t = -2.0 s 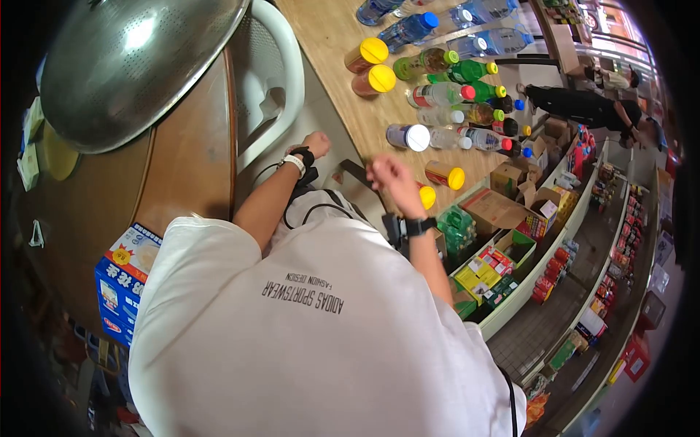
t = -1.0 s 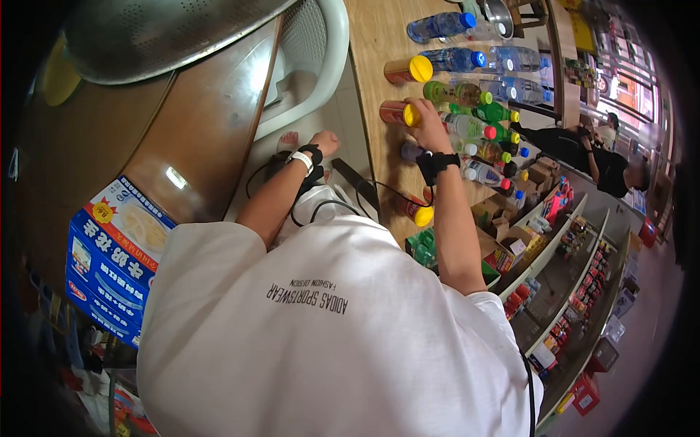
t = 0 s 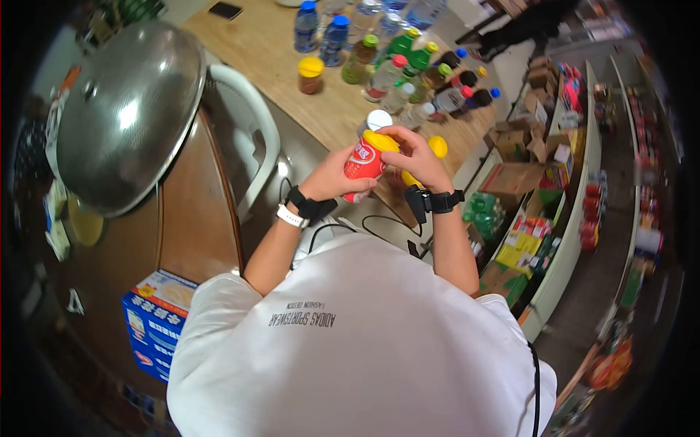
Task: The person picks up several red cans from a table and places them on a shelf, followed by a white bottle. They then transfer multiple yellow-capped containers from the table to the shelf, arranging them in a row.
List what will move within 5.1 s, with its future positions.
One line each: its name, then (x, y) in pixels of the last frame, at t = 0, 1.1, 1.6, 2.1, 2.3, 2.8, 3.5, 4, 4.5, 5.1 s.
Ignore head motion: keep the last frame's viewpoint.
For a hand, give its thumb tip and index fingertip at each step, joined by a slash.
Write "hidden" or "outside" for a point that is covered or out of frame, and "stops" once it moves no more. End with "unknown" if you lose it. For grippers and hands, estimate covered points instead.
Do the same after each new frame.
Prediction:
red can with yellow lid: (367, 157) (477, 336) (497, 322) (548, 262) (550, 240) (545, 212) (572, 216) (591, 219) stops
left hand: (375, 185)/(372, 156) (475, 336)/(474, 325) (499, 315)/(492, 322) (549, 254)/(542, 266) (551, 233)/(545, 243) (547, 207)/(542, 215) (572, 212)/(565, 214) (589, 217)/(587, 219) (585, 217)/(587, 222) (583, 219)/(588, 226)
right hand: (380, 157)/(377, 132) (503, 344)/(498, 309) (518, 330)/(512, 300) (566, 275)/(556, 246) (563, 258)/(554, 234) (554, 216)/(549, 207) (578, 220)/(577, 215) (590, 219)/(590, 222) (588, 216)/(590, 227) (585, 216)/(586, 226)

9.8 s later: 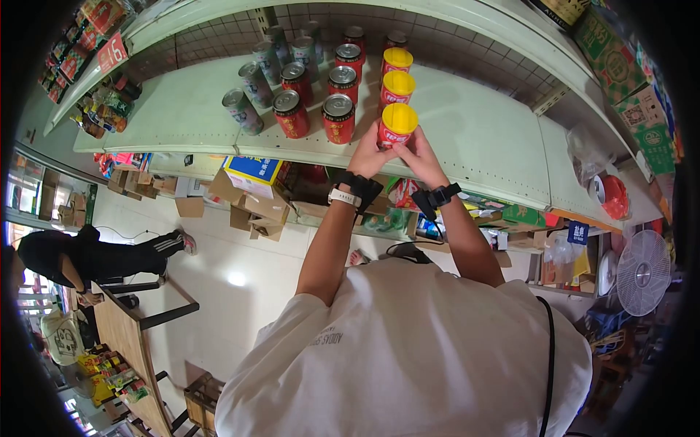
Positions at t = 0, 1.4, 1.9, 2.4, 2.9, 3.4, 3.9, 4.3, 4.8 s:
left hand: (403, 149)/(393, 117) (404, 149)/(393, 120) (403, 149)/(394, 119) (403, 149)/(394, 119) (402, 148)/(392, 121) (401, 147)/(392, 120) (400, 154)/(381, 124) (336, 190)/(337, 188) (319, 300)/(325, 303)
right hand: (394, 144)/(399, 122) (395, 144)/(400, 121) (395, 143)/(400, 121) (394, 143)/(400, 120) (394, 144)/(399, 122) (394, 143)/(398, 122) (395, 150)/(407, 125) (382, 198)/(385, 201) (387, 238)/(391, 236)

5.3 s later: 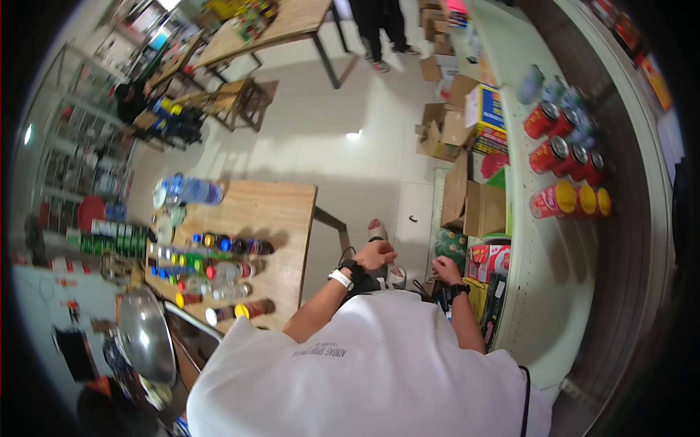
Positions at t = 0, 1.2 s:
left hand: (395, 253)/(392, 252) (334, 371)/(335, 369)
right hand: (432, 260)/(433, 265) (379, 329)/(380, 329)

